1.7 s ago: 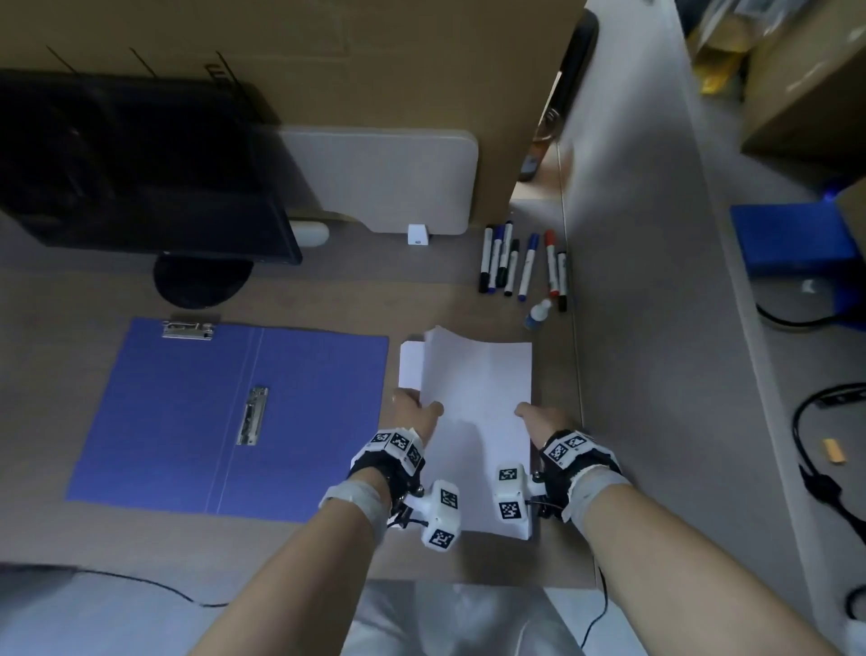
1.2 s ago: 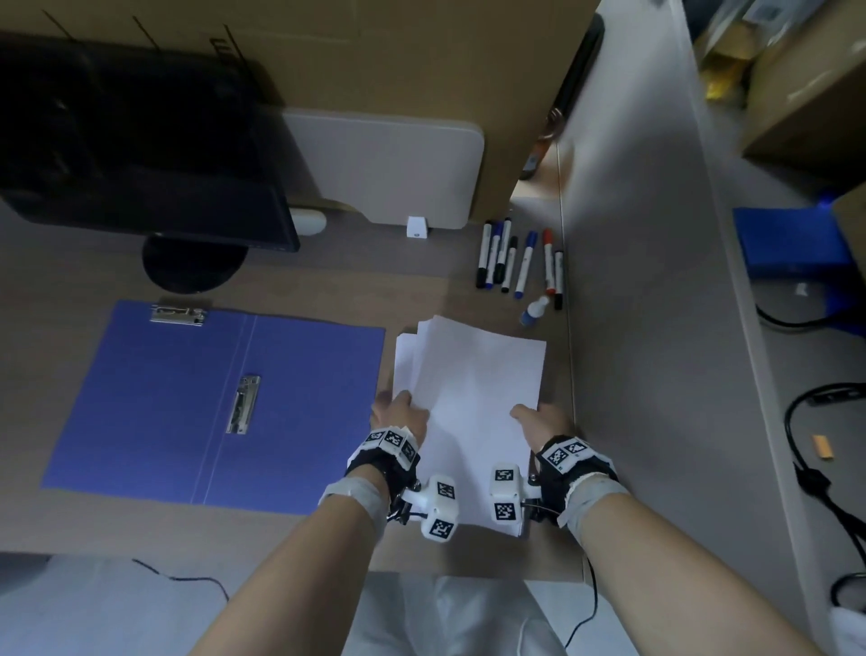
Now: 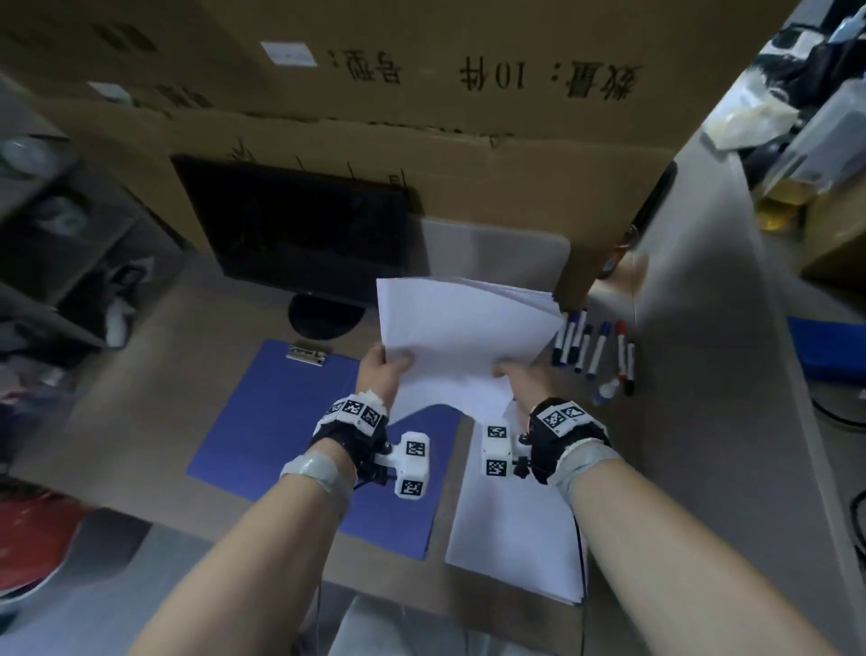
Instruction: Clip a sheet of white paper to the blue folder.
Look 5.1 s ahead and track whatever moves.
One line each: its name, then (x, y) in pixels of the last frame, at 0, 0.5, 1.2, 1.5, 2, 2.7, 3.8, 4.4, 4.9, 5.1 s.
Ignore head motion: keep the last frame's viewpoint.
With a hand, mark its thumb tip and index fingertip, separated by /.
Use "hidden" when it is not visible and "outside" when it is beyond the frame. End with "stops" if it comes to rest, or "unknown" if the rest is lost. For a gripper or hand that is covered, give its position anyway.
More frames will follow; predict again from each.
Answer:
stack of white paper: (460, 345) (413, 380) (403, 400) (401, 460) (401, 456) (397, 449) (390, 455) (385, 459) (389, 448) (389, 448)
left hand: (413, 361)/(407, 348) (362, 389)/(362, 377) (368, 374)/(362, 380) (367, 429)/(356, 433) (336, 453)/(327, 451) (335, 458)/(305, 451) (326, 441)/(328, 439) (334, 446)/(337, 452) (342, 439)/(338, 439) (345, 437)/(339, 444)
right hand: (496, 374)/(502, 369) (440, 405)/(443, 399) (416, 396)/(434, 403) (420, 446)/(459, 460) (424, 451)/(446, 467) (419, 443)/(431, 461) (408, 445)/(444, 462) (403, 449)/(434, 465) (406, 439)/(438, 457) (402, 437)/(431, 456)

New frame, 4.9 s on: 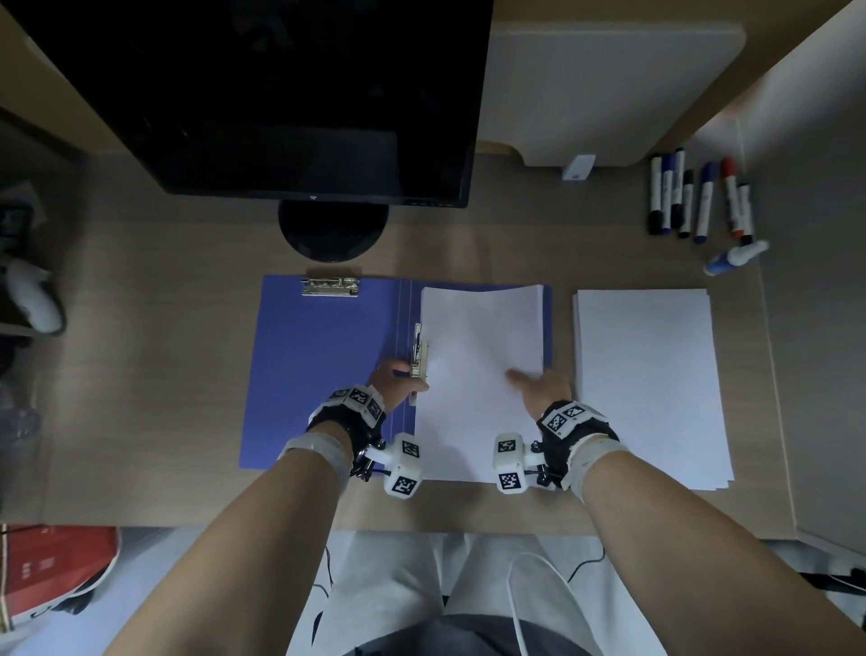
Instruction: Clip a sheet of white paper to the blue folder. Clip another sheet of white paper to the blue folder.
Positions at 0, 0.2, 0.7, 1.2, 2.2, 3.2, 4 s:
left hand: (428, 387)/(414, 382) (429, 383)/(410, 385) (431, 384)/(412, 386) (434, 386)/(418, 392) (425, 356)/(404, 330) (416, 408)/(387, 377) (574, 375)/(566, 380)
right hand: (509, 370)/(542, 377) (504, 368)/(534, 378) (504, 365)/(541, 370) (496, 365)/(531, 370) (525, 355)/(554, 352) (447, 372)/(463, 357) (650, 358)/(664, 348)

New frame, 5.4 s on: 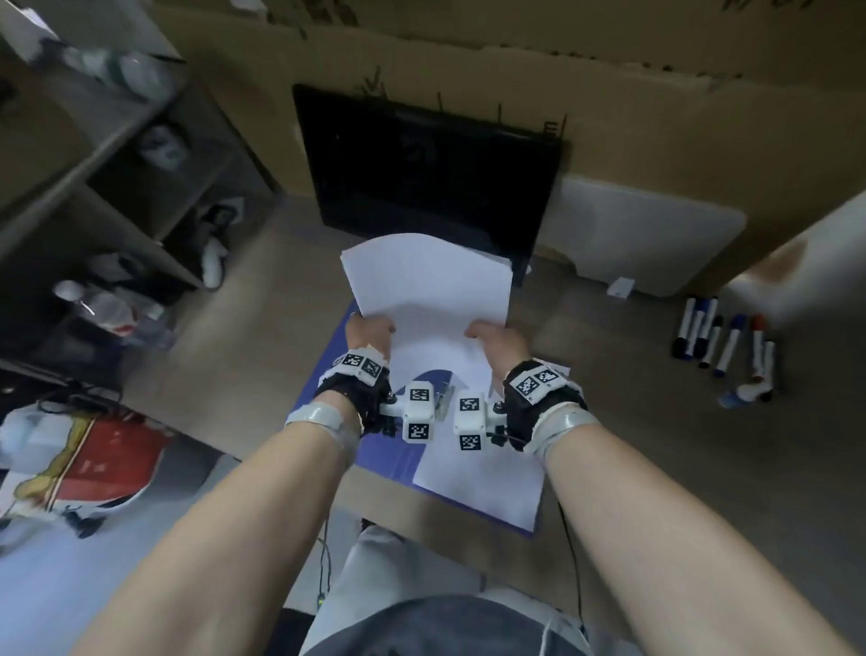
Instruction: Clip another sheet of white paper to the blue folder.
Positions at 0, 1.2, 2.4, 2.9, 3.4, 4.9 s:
stack of white paper: (430, 314) (354, 331) (359, 391) (354, 392) (357, 389) (371, 389)
left hand: (391, 326)/(381, 320) (312, 335)/(312, 333) (322, 367)/(319, 373) (321, 355)/(319, 369) (325, 360)/(322, 365) (340, 357)/(337, 360)
right hand: (467, 332)/(472, 335) (368, 347)/(379, 358) (392, 330)/(408, 312) (375, 329)/(380, 304) (411, 349)/(446, 356) (410, 361)/(421, 374)

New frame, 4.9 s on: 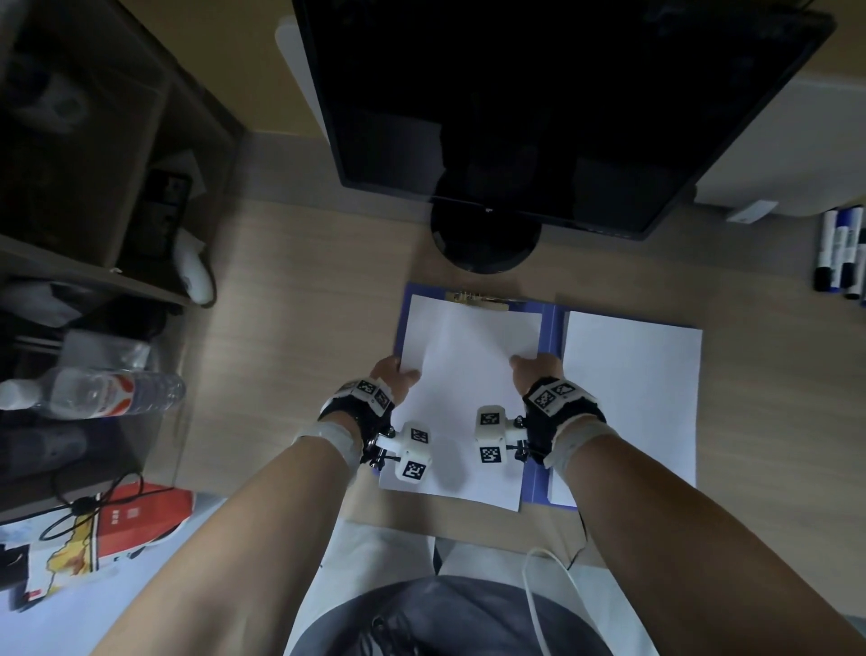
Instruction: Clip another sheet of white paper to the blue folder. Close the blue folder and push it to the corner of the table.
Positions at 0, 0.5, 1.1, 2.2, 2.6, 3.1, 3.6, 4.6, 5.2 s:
stack of white paper: (464, 399) (467, 390) (464, 390) (459, 387) (457, 387) (455, 389) (460, 394) (481, 408) hidden
blue folder: (545, 399) (545, 399) (545, 399) (545, 399) (545, 399) (545, 399) (545, 399) (552, 415) (633, 417)
left hand: (421, 373)/(410, 370) (421, 359)/(412, 356) (410, 331)/(412, 327) (415, 363)/(423, 354) (423, 361)/(424, 345) (407, 350)/(417, 344) (394, 347)/(393, 352) (434, 313)/(445, 351) (648, 393)/(643, 405)
right hand: (511, 361)/(522, 369) (519, 351)/(527, 356) (521, 326)/(545, 316) (482, 317)/(473, 275) (465, 317)/(457, 283) (456, 317)/(456, 284) (482, 349)/(490, 325) (486, 364)/(489, 372) (712, 396)/(708, 400)

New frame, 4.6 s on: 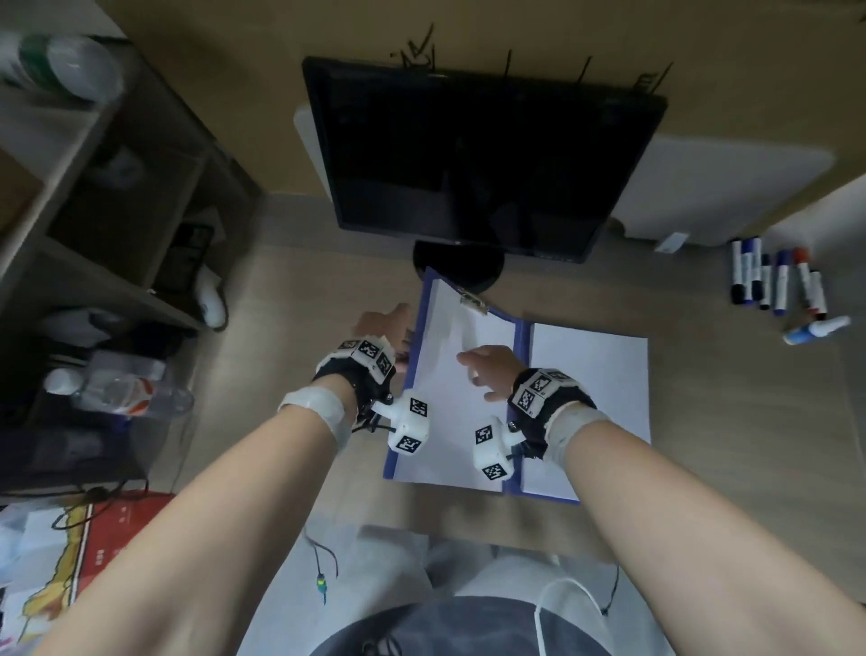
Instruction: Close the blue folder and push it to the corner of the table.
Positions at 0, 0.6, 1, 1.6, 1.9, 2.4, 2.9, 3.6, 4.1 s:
blue folder: (517, 403) (593, 408) (586, 412) (486, 384) (382, 375) (306, 312) (299, 277) (280, 277) (283, 256)
left hand: (412, 308)/(421, 341) (589, 372)/(587, 383) (559, 403)/(531, 408) (460, 378)/(440, 390) (341, 355)/(333, 374) (258, 355)/(249, 374) (250, 339)/(246, 336) (244, 349)/(253, 349) (253, 323)/(261, 325)
right hand: (457, 356)/(461, 368) (642, 373)/(639, 377) (629, 409)/(634, 422) (532, 387)/(549, 392) (421, 389)/(445, 400) (344, 349)/(353, 354) (336, 332)/(337, 339) (320, 341)/(323, 333) (333, 328)/(323, 320)

